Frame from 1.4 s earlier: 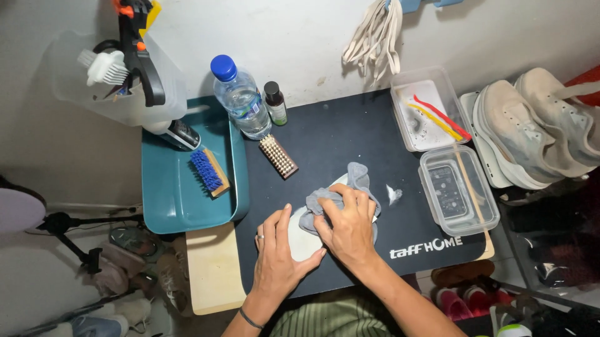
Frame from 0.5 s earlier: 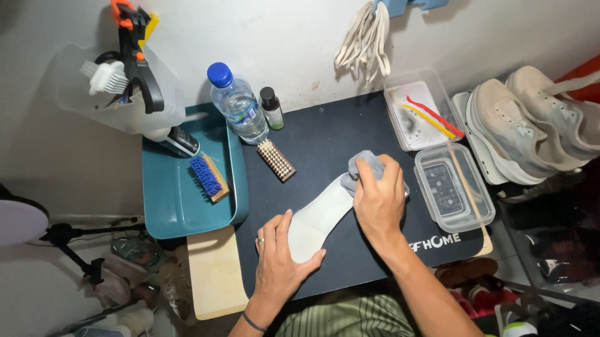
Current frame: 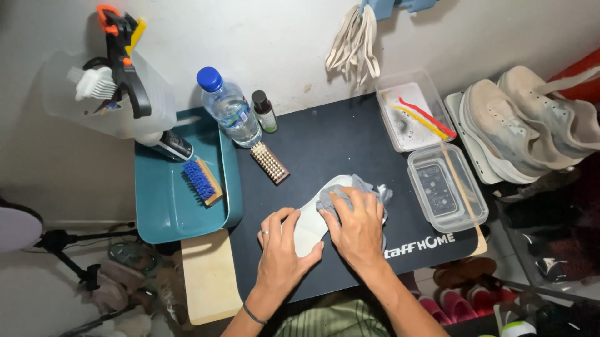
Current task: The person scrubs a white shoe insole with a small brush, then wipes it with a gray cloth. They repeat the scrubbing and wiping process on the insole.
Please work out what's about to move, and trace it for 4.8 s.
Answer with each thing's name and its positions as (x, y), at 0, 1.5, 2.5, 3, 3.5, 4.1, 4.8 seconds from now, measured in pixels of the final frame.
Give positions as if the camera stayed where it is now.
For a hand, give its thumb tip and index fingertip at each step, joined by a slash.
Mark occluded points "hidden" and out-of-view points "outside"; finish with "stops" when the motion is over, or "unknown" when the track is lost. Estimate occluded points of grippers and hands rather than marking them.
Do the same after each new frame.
gray cloth: (354, 198) (344, 203) (359, 191) (381, 243) (338, 204) (335, 216) (352, 192)
right hand: (323, 209)/(331, 195) (331, 202)/(342, 191) (350, 174)/(356, 157) (365, 201)/(373, 209) (320, 206)/(333, 189) (307, 218)/(304, 208) (343, 189)/(344, 180)

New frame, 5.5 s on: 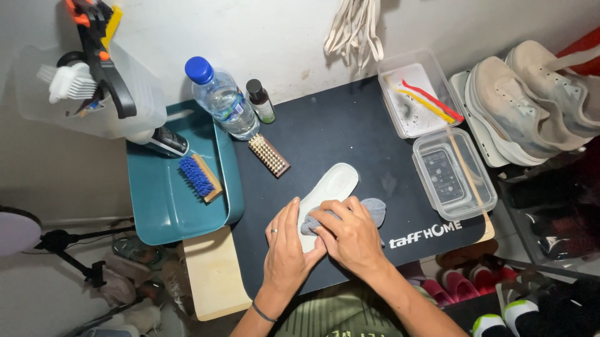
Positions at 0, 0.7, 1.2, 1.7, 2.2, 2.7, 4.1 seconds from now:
white shoe insole: (314, 206) (315, 210) (314, 216) (298, 223) (324, 224) (329, 213) (317, 211)
gray cloth: (343, 215) (361, 184) (362, 159) (322, 123) stops
left hand: (315, 235)/(297, 203) (322, 235)/(293, 202) (321, 238)/(291, 199) (311, 247)/(274, 207) (312, 219)/(316, 214) (303, 200)/(294, 193) (286, 261)/(282, 256)
right hand: (316, 223)/(312, 214) (349, 179)/(351, 171) (359, 136)/(352, 125) (348, 124)/(347, 104) (336, 185)/(335, 178) (338, 205)/(331, 207) (318, 253)/(306, 232)

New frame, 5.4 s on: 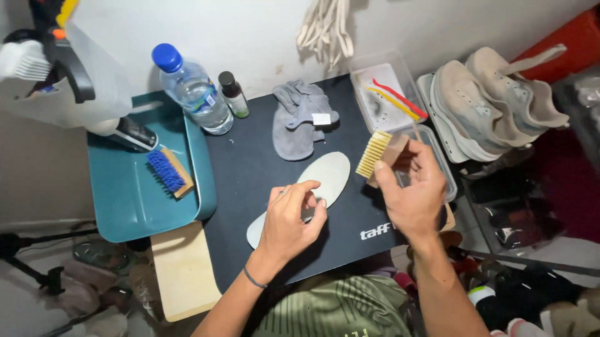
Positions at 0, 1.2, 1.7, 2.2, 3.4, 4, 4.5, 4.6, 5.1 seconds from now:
wooden brush with cream bristles: (382, 156) (433, 157) (444, 154) (338, 180) (347, 159) (324, 170) (328, 167) (324, 185) (349, 187)
left hand: (322, 202)/(320, 187) (409, 176)/(403, 180) (348, 164)/(348, 160) (301, 218)/(290, 206) (308, 221)/(291, 207) stops
right hand: (379, 163)/(396, 143) (429, 164)/(445, 145) (437, 162)/(461, 137) (363, 198)/(328, 174) (331, 172)/(332, 154) (310, 185)/(308, 170) (311, 184)/(310, 168) (314, 203)/(310, 188) (336, 202)/(335, 192)

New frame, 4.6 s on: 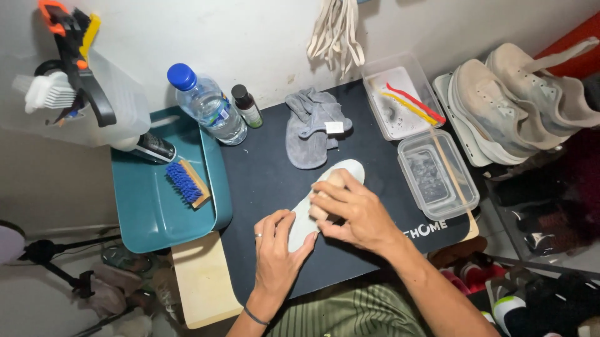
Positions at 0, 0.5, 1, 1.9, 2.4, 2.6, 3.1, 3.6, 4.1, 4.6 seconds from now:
white shoe insole: (308, 213) (319, 205) (318, 206) (310, 215) (314, 215) (319, 209) (318, 209) (312, 211) (317, 206) (316, 207)
wooden brush with cream bristles: (328, 196) (353, 197) (353, 197) (334, 178) (342, 171) (356, 161) (349, 167) (341, 187) (342, 210) (343, 207)
left hand: (312, 231)/(294, 216) (313, 230)/(295, 217) (313, 231)/(295, 217) (314, 231)/(296, 217) (315, 234)/(288, 214) (315, 234)/(290, 212) (315, 235)/(287, 209) (315, 234)/(285, 208) (314, 232)/(291, 211) (314, 233)/(296, 214)
right hand: (318, 214)/(313, 199) (340, 212)/(339, 202) (345, 213)/(339, 202) (319, 190)/(314, 181) (325, 180)/(323, 170) (342, 171)/(341, 156) (333, 179)/(332, 163) (329, 204)/(321, 191) (334, 225)/(325, 218) (335, 223)/(328, 216)

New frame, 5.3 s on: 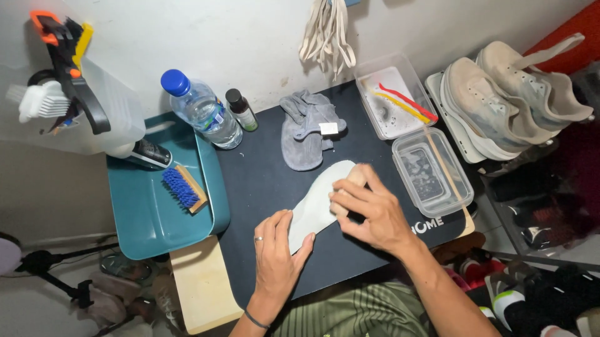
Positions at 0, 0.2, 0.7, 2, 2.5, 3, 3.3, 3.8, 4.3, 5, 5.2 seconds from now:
white shoe insole: (314, 207) (318, 205) (313, 210) (312, 206) (313, 205) (306, 214) (306, 212) (305, 212) (303, 213) (315, 207) (313, 205)
wooden brush with cream bristles: (349, 189) (360, 174) (345, 166) (348, 184) (345, 198) (321, 192) (328, 177) (310, 195) (307, 200) (358, 178) (341, 202)
right hand: (340, 208)/(333, 199) (348, 191)/(343, 174) (328, 176)/(329, 160) (337, 199)/(330, 188) (338, 215)/(331, 205) (313, 206)/(307, 196) (318, 191)/(309, 183) (301, 211)/(295, 200) (293, 216)/(291, 205) (345, 188)/(341, 183) (334, 217)/(326, 215)

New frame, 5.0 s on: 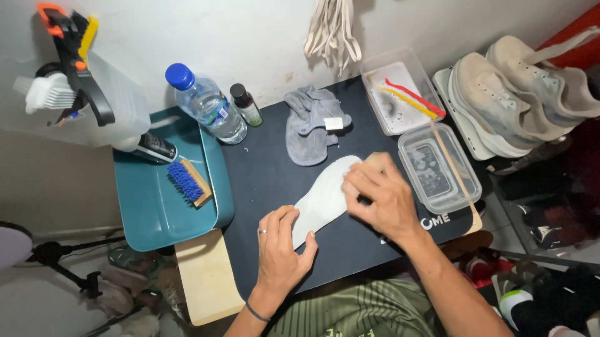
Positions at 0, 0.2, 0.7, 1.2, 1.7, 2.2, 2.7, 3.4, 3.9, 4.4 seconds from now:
white shoe insole: (320, 202) (318, 201) (316, 201) (310, 210) (321, 202) (321, 202) (320, 203) (309, 207) (312, 201) (318, 203)
wooden brush with cream bristles: (364, 174) (346, 198) (342, 195) (332, 173) (367, 174) (366, 178) (365, 169) (327, 182) (327, 202) (358, 183)
left hand: (308, 232)/(297, 214) (310, 229)/(298, 212) (312, 229)/(298, 210) (312, 230)/(290, 208) (312, 229)/(294, 208) (313, 228)/(295, 208) (313, 229)/(293, 208) (311, 231)/(287, 206) (312, 231)/(298, 207) (314, 234)/(298, 205)
right hand: (351, 184)/(346, 178) (339, 213)/(331, 211) (332, 208)/(327, 208) (317, 182)/(309, 179) (354, 183)/(350, 176) (354, 192)/(349, 186) (350, 180)/(347, 166) (313, 193)/(308, 188) (314, 217)/(312, 211) (342, 194)/(338, 185)

